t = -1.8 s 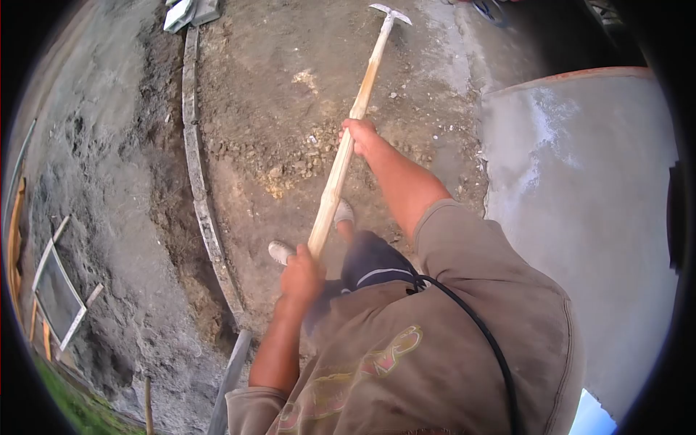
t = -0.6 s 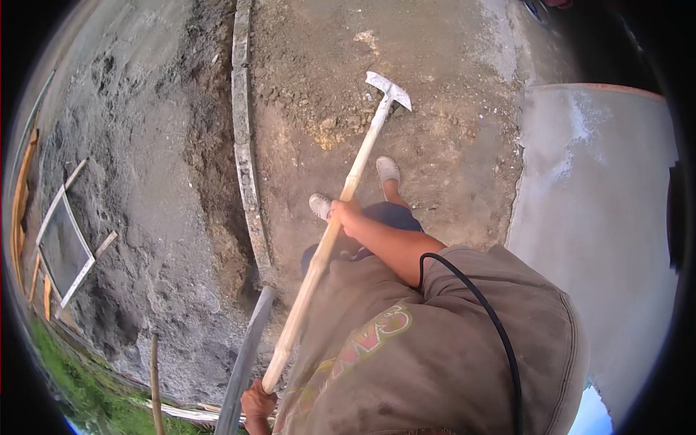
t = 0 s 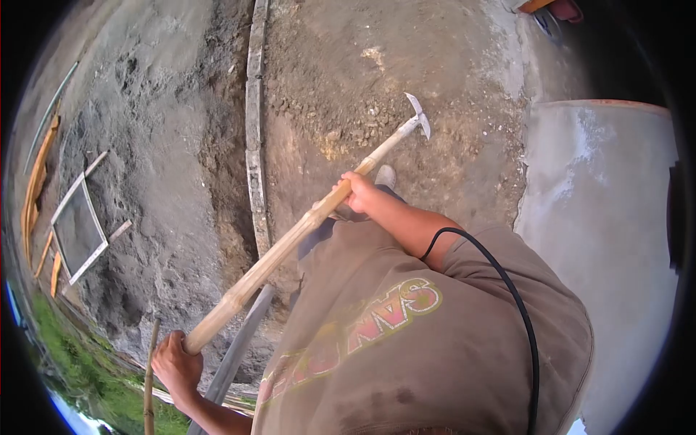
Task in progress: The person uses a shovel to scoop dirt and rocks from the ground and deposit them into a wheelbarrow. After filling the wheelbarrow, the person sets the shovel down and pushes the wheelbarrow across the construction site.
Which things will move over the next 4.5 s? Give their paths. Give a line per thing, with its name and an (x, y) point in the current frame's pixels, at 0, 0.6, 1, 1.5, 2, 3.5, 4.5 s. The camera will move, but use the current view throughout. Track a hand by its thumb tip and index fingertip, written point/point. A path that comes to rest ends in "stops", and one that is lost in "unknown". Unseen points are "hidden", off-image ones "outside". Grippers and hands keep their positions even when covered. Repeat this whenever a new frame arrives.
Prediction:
shovel with long bamboo handle: (364, 169) (395, 122) (400, 10) outside (590, 38) (608, 139) (577, 249)
left hand: (187, 349)/(184, 343) (140, 256)/(129, 221) unknown
right hand: (342, 176)/(343, 178) (460, 183)/(456, 186) (462, 179)/(460, 180) (432, 195)/(430, 196) (467, 225)/(465, 223) (568, 174)/(566, 174) (534, 260)/(528, 258)

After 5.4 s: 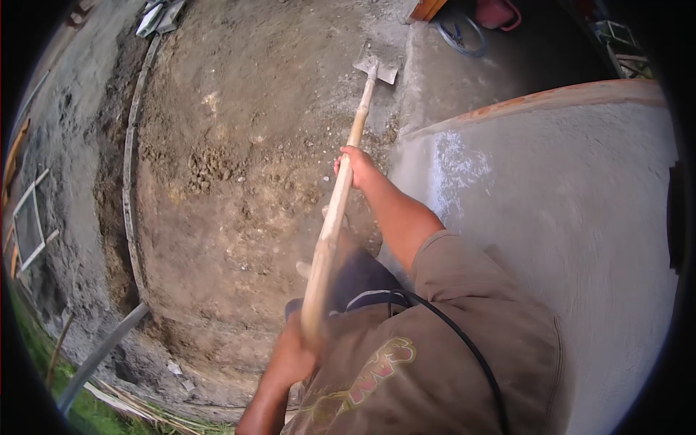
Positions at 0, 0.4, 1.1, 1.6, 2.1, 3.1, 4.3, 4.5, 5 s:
shovel with long bamboo handle: (356, 134) (315, 179) (339, 106) (353, 89) (352, 93) (228, 261) (340, 38) (341, 40) (338, 33)
left hand: (321, 341)/(305, 320) (267, 393)/(253, 360) (301, 309)/(296, 265) (310, 295)/(303, 261) (327, 240)/(318, 230) (328, 422)/(324, 408) (317, 146)/(308, 130) (316, 154)/(304, 138) (321, 119)/(311, 103)
right hand: (341, 150)/(342, 154) (291, 216)/(294, 218) (322, 139)/(324, 143) (323, 145)/(328, 145) (341, 128)/(342, 129) (268, 328)/(272, 320) (330, 65)/(333, 68) (325, 80)/(328, 83) (329, 64)/(331, 67)

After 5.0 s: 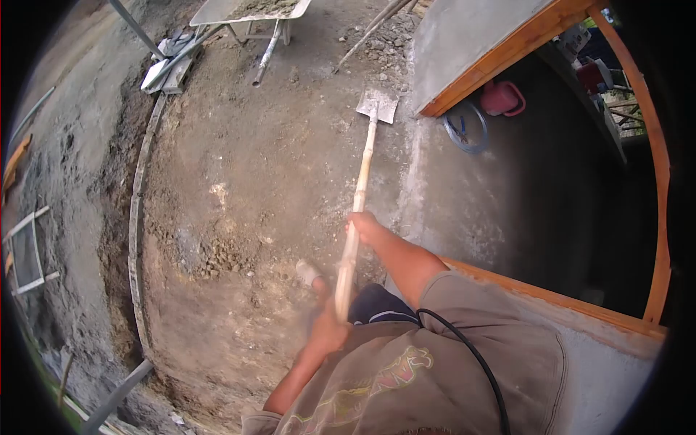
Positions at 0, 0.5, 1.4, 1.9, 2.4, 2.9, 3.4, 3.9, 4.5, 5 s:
shovel with long bamboo handle: (360, 196) (325, 190) (371, 65) (337, 103) (290, 113) (179, 24) outside outside outside outside
left hand: (350, 324)/(338, 297) (281, 350)/(269, 335) (357, 131)/(342, 131) (256, 245)/(237, 240) (123, 247)/(134, 228) (71, 119)/(82, 99) (79, 52)/(90, 39) (101, 24)/(113, 15) outside outside
right hand: (346, 216)/(347, 216) (305, 233)/(305, 237) (360, 86)/(362, 87) (325, 144)/(327, 147) (309, 157)/(310, 158) (345, 119)/(347, 123) (283, 52)/(288, 54) (231, 76)/(238, 78) (245, 80)/(250, 82) (228, 14)/(234, 19)

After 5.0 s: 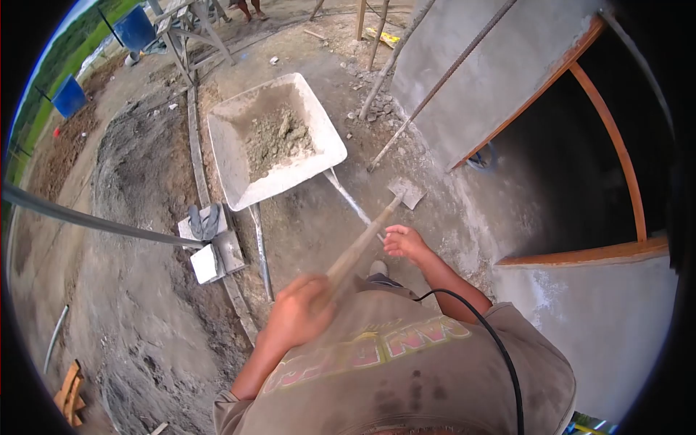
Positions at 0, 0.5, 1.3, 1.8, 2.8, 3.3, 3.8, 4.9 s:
shovel with long bamboo handle: (361, 245) (368, 243) (409, 226) (384, 211) (399, 217) (401, 222) (405, 232) (408, 305)
white metal wheelbarrow: (276, 142) (276, 142) (265, 129) (263, 127) (279, 115) (284, 120) (291, 129) (284, 149)
left hand: (331, 307)/(325, 288) (350, 330)/(360, 292) (272, 296)/(258, 301) (276, 290)/(276, 296) (272, 295)/(273, 301) (271, 280)/(268, 286) (275, 284)/(273, 290) (247, 269)/(240, 271)
right hand: (389, 234)/(386, 231) (386, 239)/(373, 247) (421, 271)/(420, 277) (395, 221)/(380, 232) (387, 238)/(393, 235) (379, 237)/(379, 241) (387, 241)/(378, 240) (411, 317)/(402, 314)

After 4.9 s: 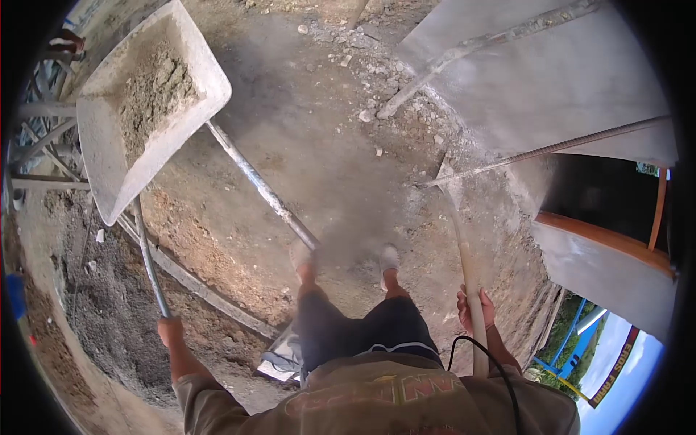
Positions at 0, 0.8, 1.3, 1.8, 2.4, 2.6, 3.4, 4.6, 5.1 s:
shovel with long bamboo handle: (468, 266) (527, 283) (544, 309) (503, 344) (498, 219) (465, 132) (298, 130) (346, 80) (336, 133)
left hand: (177, 316)/(170, 322) (428, 386)/(415, 373) (307, 355)/(298, 345) (302, 403)/(302, 393) (412, 362)/(397, 349) (524, 334)/(506, 316) (389, 404)/(382, 370) (460, 329)/(434, 332) outside
right hand: (484, 287)/(465, 287) (520, 325)/(516, 326) (531, 327)/(526, 325) (515, 365)/(510, 359) (531, 286)/(522, 273) (481, 161)/(477, 159) (296, 166)/(300, 171) (350, 127)/(355, 125) (335, 204)/(341, 205)

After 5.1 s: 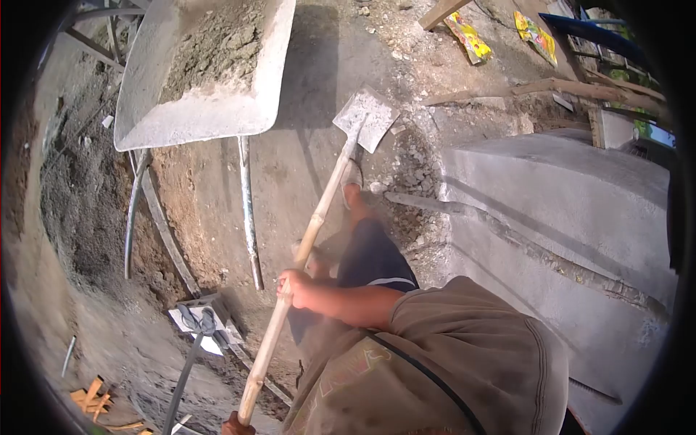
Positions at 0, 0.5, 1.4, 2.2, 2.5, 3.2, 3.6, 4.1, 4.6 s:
shovel with long bamboo handle: (316, 223) (374, 152) (388, 134) (389, 138) (372, 141) (332, 192) (295, 231) (327, 211) (372, 96)
left hand: (247, 426)/(237, 415) (317, 344)/(304, 337) (332, 331)/(319, 325) (337, 317)/(324, 309) (323, 308)/(316, 300) (337, 379)/(336, 372) (325, 400)/(328, 391) (312, 397)/(304, 391) (351, 282)/(338, 276)
right hand: (280, 275)/(283, 278) (357, 167)/(360, 169) (368, 157)/(371, 160) (373, 164)/(374, 167) (367, 151)/(369, 154) (321, 239)/(325, 238) (297, 266)/(303, 260) (311, 244)/(315, 245) (358, 122)/(361, 123)

